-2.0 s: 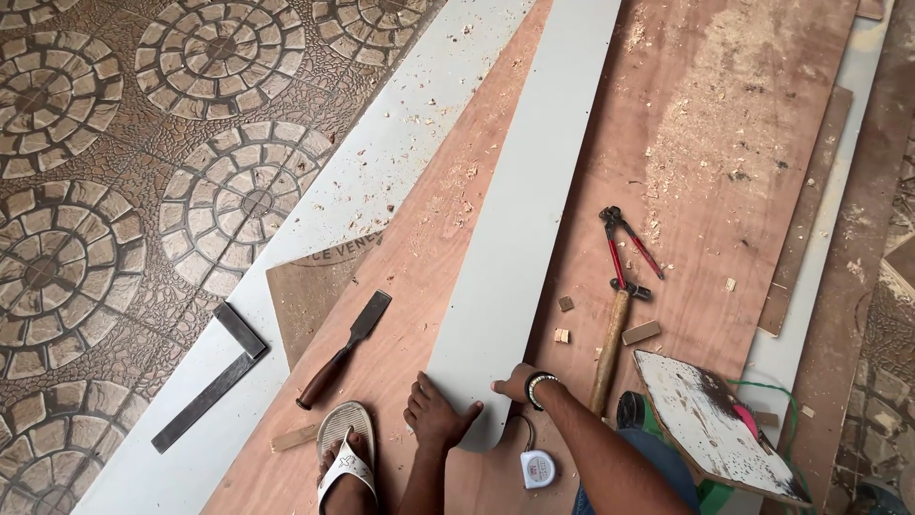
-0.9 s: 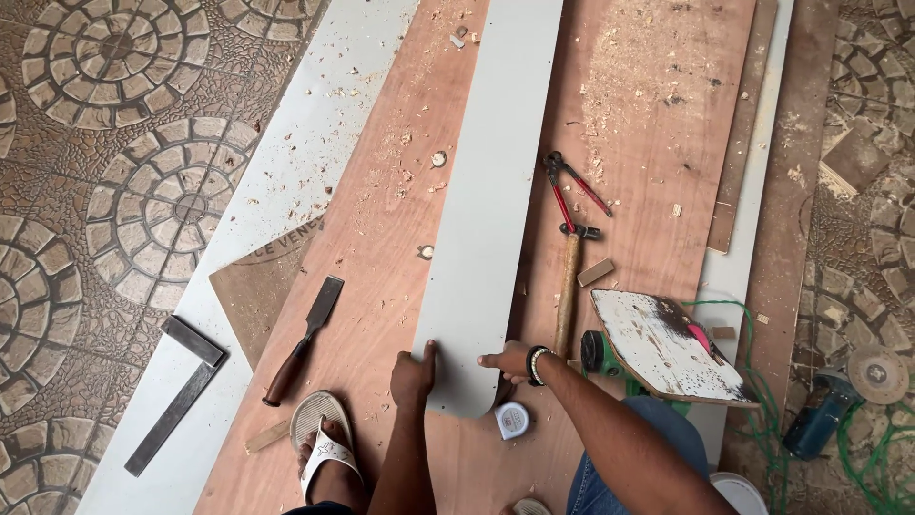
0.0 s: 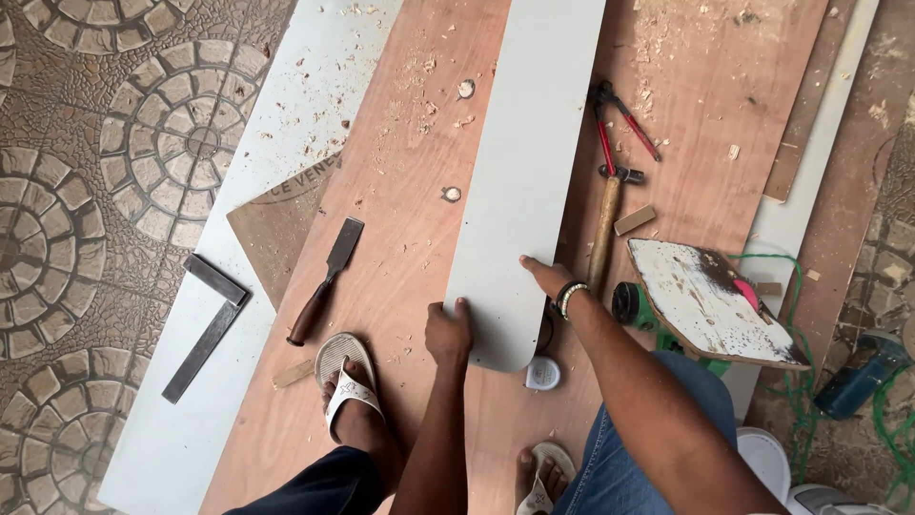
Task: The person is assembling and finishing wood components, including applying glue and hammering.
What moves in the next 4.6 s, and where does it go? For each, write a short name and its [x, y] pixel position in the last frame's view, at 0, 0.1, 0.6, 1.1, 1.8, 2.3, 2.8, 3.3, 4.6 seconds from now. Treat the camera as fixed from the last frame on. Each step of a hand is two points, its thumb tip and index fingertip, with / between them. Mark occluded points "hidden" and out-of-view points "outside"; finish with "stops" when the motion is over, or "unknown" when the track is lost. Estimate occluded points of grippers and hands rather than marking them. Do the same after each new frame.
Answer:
long plywood cabinet frame with grey laminate side: [526, 179] [520, 193] [496, 202] [483, 192] [469, 195] [478, 177] [501, 182] [474, 181] [471, 184]
small plywood strip: [635, 220] [635, 220] [635, 220] [635, 220] [635, 220] [635, 220] [635, 220] [635, 220] [656, 160]
left hand: [462, 299]/[448, 310] [467, 300]/[436, 298] [456, 263]/[422, 267] [439, 240]/[447, 251] [449, 260]/[430, 257] [458, 289]/[419, 273] [485, 266]/[447, 235] [506, 237]/[470, 218] [494, 240]/[458, 224]
right hand: [521, 259]/[530, 272] [516, 254]/[523, 269] [501, 225]/[505, 239] [467, 224]/[478, 224] [466, 216]/[482, 210] [464, 206]/[486, 211] [583, 213]/[595, 212] [596, 188]/[618, 187] [647, 177]/[662, 172]

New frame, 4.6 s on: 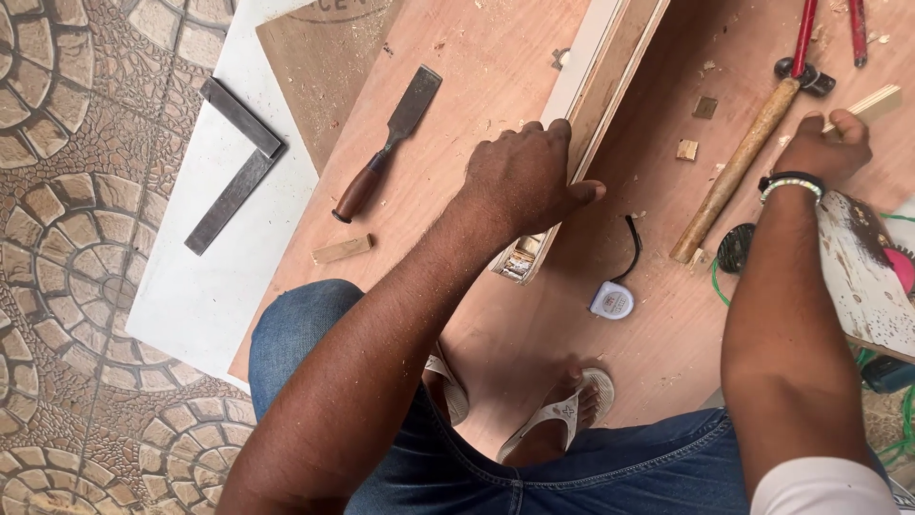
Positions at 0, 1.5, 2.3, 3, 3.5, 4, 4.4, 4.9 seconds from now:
long plywood cabinet frame with grey laminate side: [593, 100] [566, 207] [562, 215] [560, 210] [559, 207] [566, 225] [578, 218] [580, 213]
small plywood strip: [866, 109] [542, 306] [537, 308] [539, 308] [540, 307] [556, 311] [568, 300] [562, 300]
light blue pen: hidden hidden hidden hidden hidden [580, 392] [562, 353] [558, 347]
left hand: [601, 197]/[553, 154] [522, 282]/[517, 268] [510, 272]/[518, 273] [512, 300]/[519, 262] [502, 302]/[508, 269] [510, 305]/[512, 275] [522, 296]/[522, 266] [518, 293]/[517, 264]
right hand: [813, 117]/[839, 117] [513, 321]/[514, 319] [508, 322]/[511, 320] [512, 321]/[516, 315] [787, 456]/[778, 430] [579, 365]/[564, 353] [558, 332]/[545, 316] [554, 326]/[540, 310]

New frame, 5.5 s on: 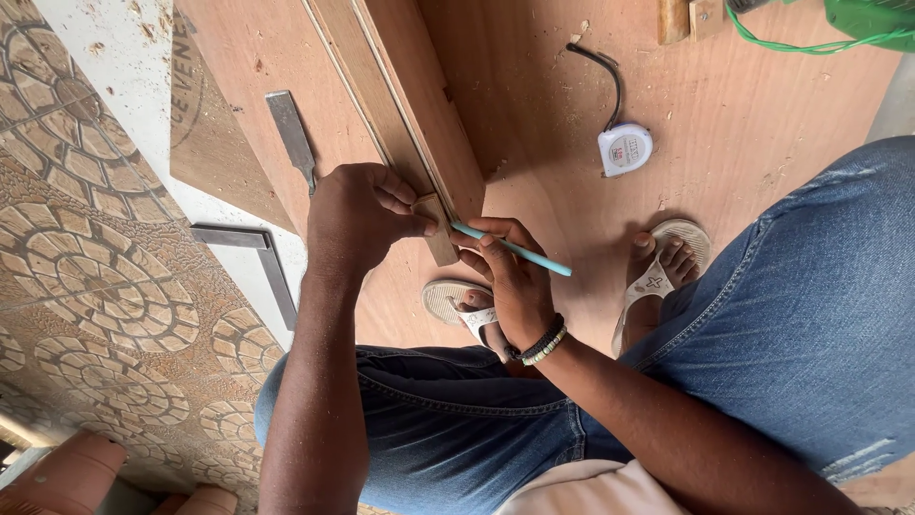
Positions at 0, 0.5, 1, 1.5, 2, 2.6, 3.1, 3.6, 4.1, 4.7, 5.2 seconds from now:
long plywood cabinet frame with grey laminate side: [400, 100] outside stops
small plywood strip: [436, 230] [428, 220] [441, 149] outside outside outside outside outside outside outside outside
light blue pen: [512, 249] [803, 240] hidden hidden hidden hidden hidden hidden hidden hidden hidden
green circular saw with white base plate: [869, 17] [869, 17] [869, 17] outside outside outside outside outside outside outside outside
left hand: [432, 231]/[409, 203] [438, 227]/[392, 215] [461, 190]/[426, 163] outside outside outside outside outside outside outside outside
right hand: [486, 235]/[472, 226] [728, 248]/[710, 205] unknown

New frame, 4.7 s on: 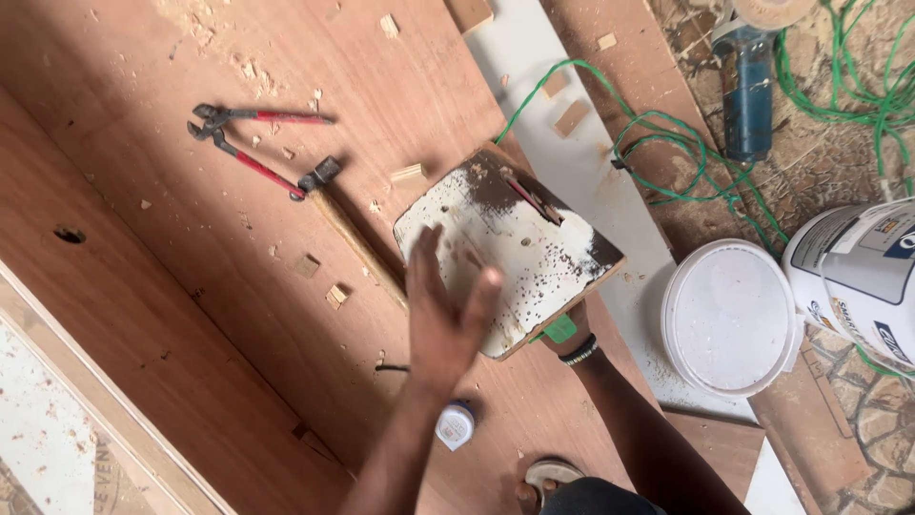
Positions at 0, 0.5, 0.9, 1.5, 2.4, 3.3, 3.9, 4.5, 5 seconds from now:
long plywood cabinet frame with grey laminate side: [143, 336] [143, 336] [143, 336] [143, 336] [238, 386] [267, 386] [312, 400] [307, 395] [304, 383]
small plywood strip: [555, 84] [553, 85] [559, 100] hidden outside outside outside stops
green circular saw with white base plate: [510, 250] [510, 255] [501, 256] [450, 259] [289, 446] stops
left hand: [502, 276]/[428, 227] [569, 340]/[431, 269] [569, 339]/[428, 266] [550, 302]/[429, 220] [201, 450]/[202, 449] [317, 478]/[299, 459] [314, 450]/[298, 451] stops
right hand: [548, 308]/[552, 281] [575, 109]/[570, 89] [572, 104]/[580, 93] [674, 219]/[664, 201] [312, 480]/[277, 476] [305, 478]/[278, 473] [313, 481]/[289, 480] [315, 475]/[283, 479] [312, 472]/[280, 479]

